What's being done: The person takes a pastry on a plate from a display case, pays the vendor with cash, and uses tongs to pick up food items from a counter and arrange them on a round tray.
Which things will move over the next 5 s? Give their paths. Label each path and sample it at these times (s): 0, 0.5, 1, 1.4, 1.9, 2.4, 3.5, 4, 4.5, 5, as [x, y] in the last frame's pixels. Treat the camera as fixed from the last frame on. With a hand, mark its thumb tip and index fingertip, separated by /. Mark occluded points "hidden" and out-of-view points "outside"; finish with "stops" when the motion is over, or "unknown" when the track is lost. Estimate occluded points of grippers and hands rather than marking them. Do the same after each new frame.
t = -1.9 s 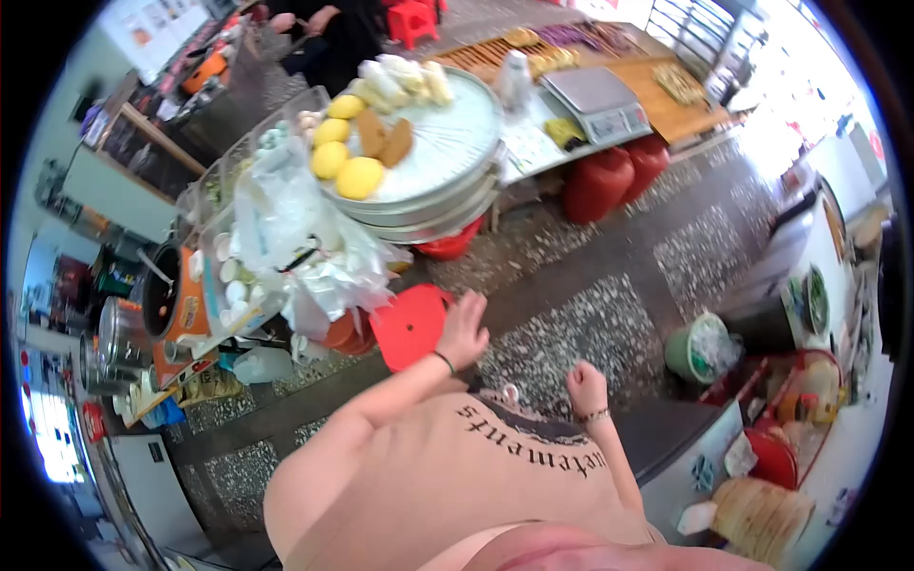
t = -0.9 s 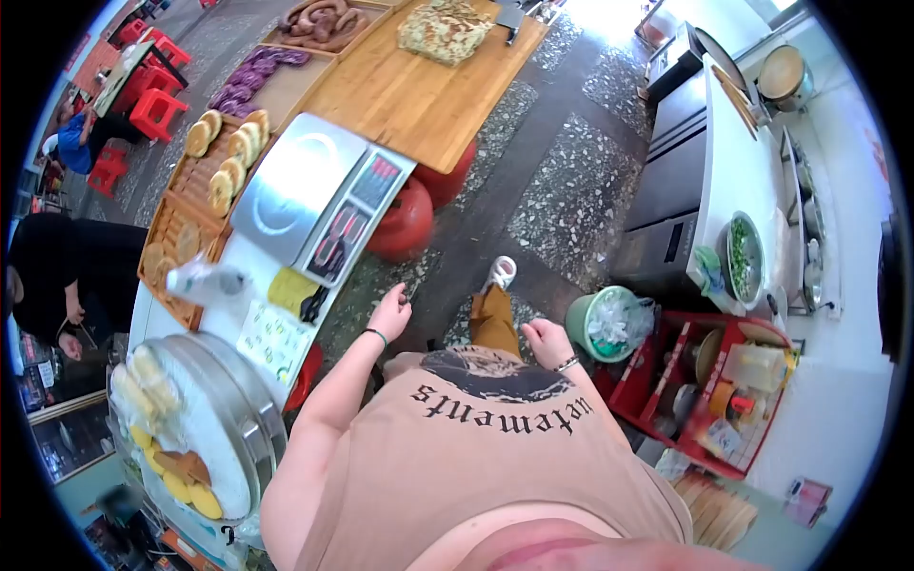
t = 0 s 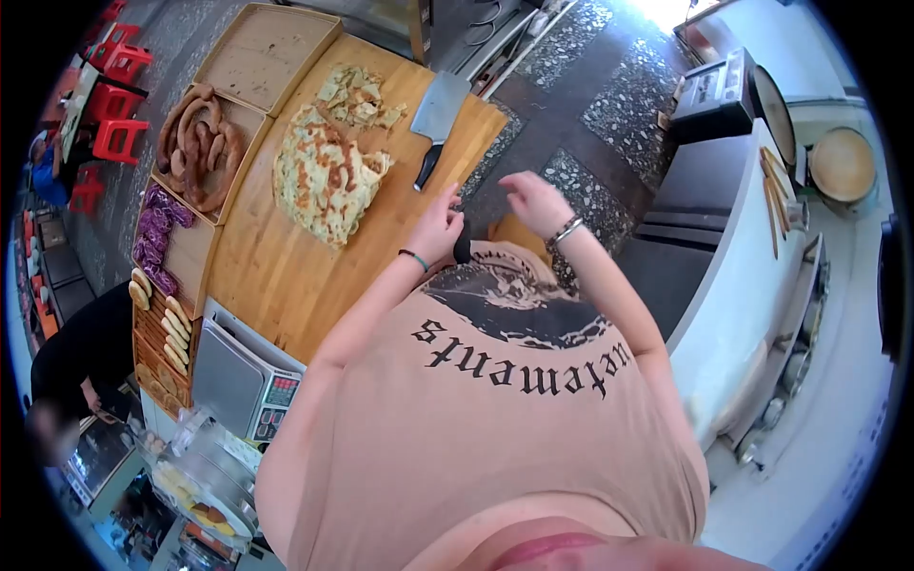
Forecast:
steel steamer drawer with cloth liner: [503, 46] [495, 22] [519, 27] [555, 50] [520, 32] [489, 33] [470, 58] stops
left hand: [456, 220]/[450, 191] [441, 192]/[414, 187] [519, 206]/[491, 201] [543, 243]/[516, 236] [534, 243]/[505, 238] [525, 188]/[494, 194] [398, 276]/[372, 271] [406, 295]/[380, 288] [412, 289]/[385, 281] [443, 238]/[409, 232]
right hand: [513, 195]/[505, 186] [488, 20]/[484, 3] [550, 58]/[557, 60] [588, 90]/[593, 91] [559, 67]/[559, 64] [495, 25]/[484, 9] [444, 137]/[421, 107] [412, 183]/[389, 155] [404, 201]/[380, 176] [458, 164]/[427, 141]

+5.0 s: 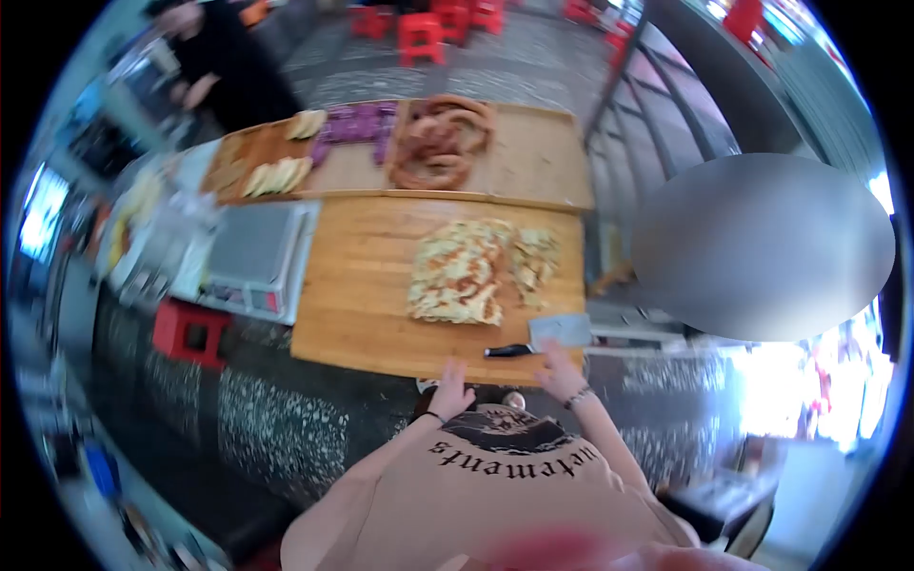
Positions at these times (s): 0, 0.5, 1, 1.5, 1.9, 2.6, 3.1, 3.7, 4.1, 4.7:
left hand: [471, 393]/[461, 363] [461, 402]/[446, 380] [394, 381]/[382, 362] [383, 381]/[378, 364] [389, 383]/[384, 369] [383, 384]/[382, 373] [382, 383]/[384, 375] [381, 384]/[384, 375] [380, 388]/[382, 373] [386, 393]/[378, 366]
right hand: [537, 374]/[543, 341] [803, 144]/[826, 120] [785, 124]/[793, 101] [784, 124]/[794, 107] [787, 128]/[796, 111] [781, 123]/[798, 114] [781, 125]/[800, 120] [783, 128]/[797, 123] [777, 126]/[788, 108] [770, 133]/[794, 120]

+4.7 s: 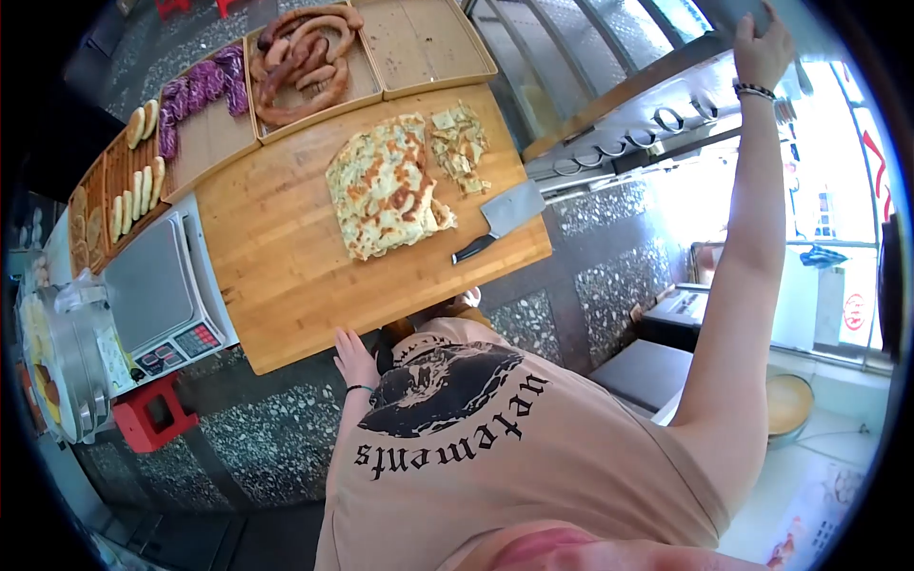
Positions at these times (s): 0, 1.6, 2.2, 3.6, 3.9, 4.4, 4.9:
left hand: [374, 355]/[349, 332] [372, 338]/[353, 326] [373, 348]/[351, 327] [407, 263]/[367, 187] [419, 322]/[481, 330] [446, 330]/[458, 365] [453, 353]/[490, 354]
right hand: [750, 15]/[771, 11] [766, 91]/[780, 100] [756, 20]/[781, 26] [759, 20]/[770, 19] [760, 25]/[779, 28] [765, 23]/[771, 26] [761, 21]/[773, 22]

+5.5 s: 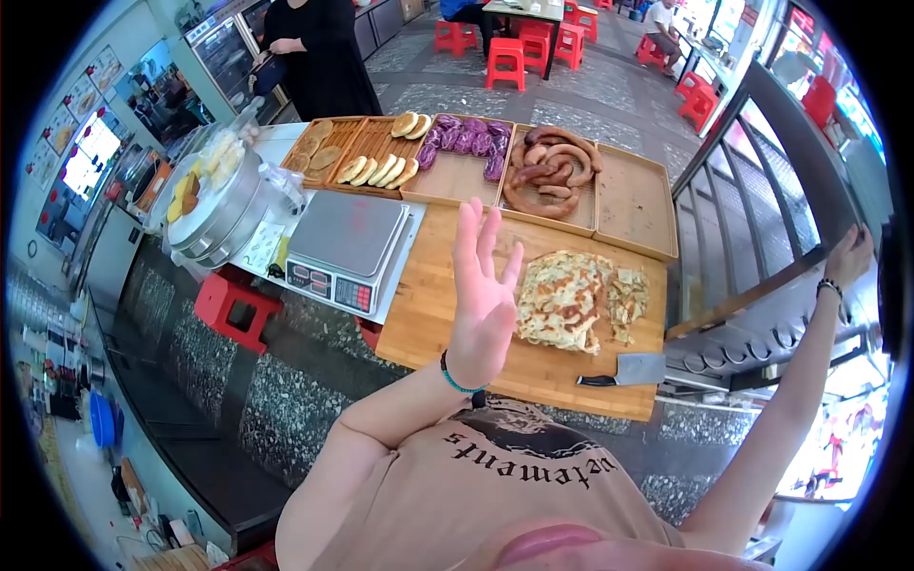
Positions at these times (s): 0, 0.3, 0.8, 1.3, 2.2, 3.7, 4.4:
white plate: hidden hidden hidden hidden hidden [877, 346] [867, 286]
left hand: [520, 300]/[468, 203] [507, 320]/[469, 209] [490, 275]/[477, 219] unknown

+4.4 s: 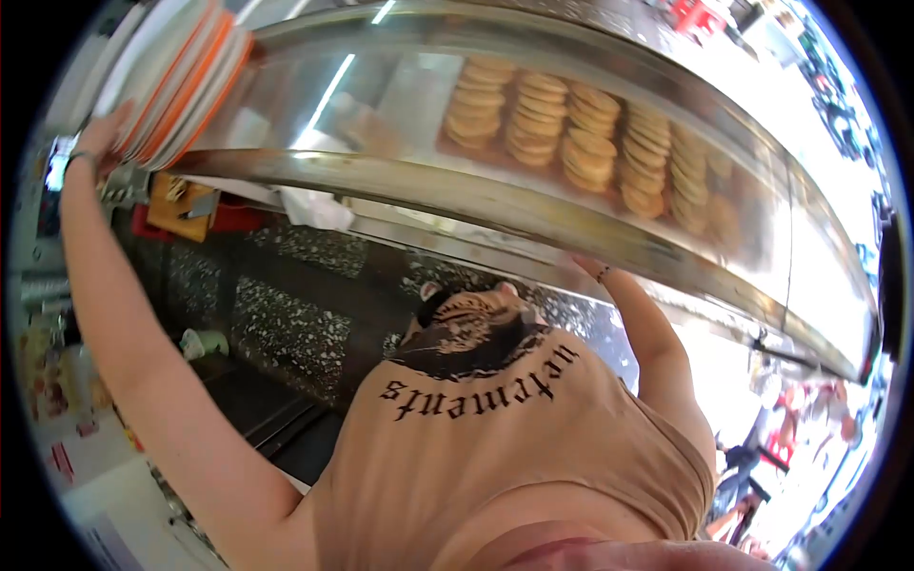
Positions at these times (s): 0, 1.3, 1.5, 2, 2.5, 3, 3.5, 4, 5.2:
white plate: [149, 79] [401, 258] [462, 205] [459, 201] [460, 217] [461, 227] [458, 231] [462, 229] [505, 198]
metal tongs: hidden [581, 139] [523, 188] [526, 227] [519, 227] [624, 143] [645, 160] [635, 173] [611, 195]
round golden flat pastry: hidden [539, 97] [472, 142] [457, 201] [449, 219] [599, 116] [605, 116] [605, 116] hidden
left hand: [131, 101]/[126, 129] [352, 263]/[355, 253] [415, 208]/[416, 202] [409, 205]/[414, 199] [410, 215]/[414, 208] [405, 235]/[406, 225] [397, 264]/[412, 255] [396, 260]/[410, 250] [462, 200]/[451, 195]
right hand: [567, 250]/[571, 232] [594, 174]/[586, 182] [567, 229]/[561, 227] [582, 264]/[586, 221] [566, 257]/[569, 251] [626, 151]/[620, 165] [645, 165]/[638, 183] [637, 204]/[636, 225] [624, 254]/[627, 264]

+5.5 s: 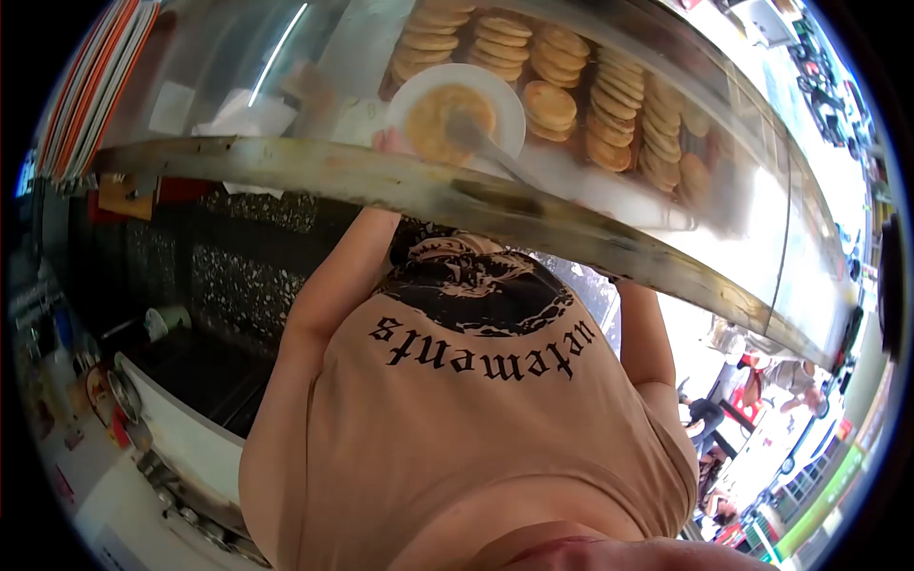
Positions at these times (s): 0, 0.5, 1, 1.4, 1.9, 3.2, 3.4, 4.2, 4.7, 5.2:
white plate: [456, 126] [414, 140] [375, 194] [308, 237] [264, 245] hidden hidden hidden hidden hidden
metal tongs: [503, 157] [512, 171] [517, 179] hidden hidden hidden hidden hidden hidden hidden
round golden flat pastry: [450, 123] [406, 149] [366, 195] [302, 243] [262, 253] hidden hidden hidden hidden hidden
left hand: [404, 134]/[400, 129] [352, 155]/[356, 152] [306, 215]/[319, 204] [234, 298]/[247, 281] [222, 332]/[220, 314] unknown
right hand: [564, 226]/[569, 225] [673, 207]/[668, 169] [559, 173]/[561, 145] [378, 122]/[350, 130] [270, 157]/[255, 176] unknown

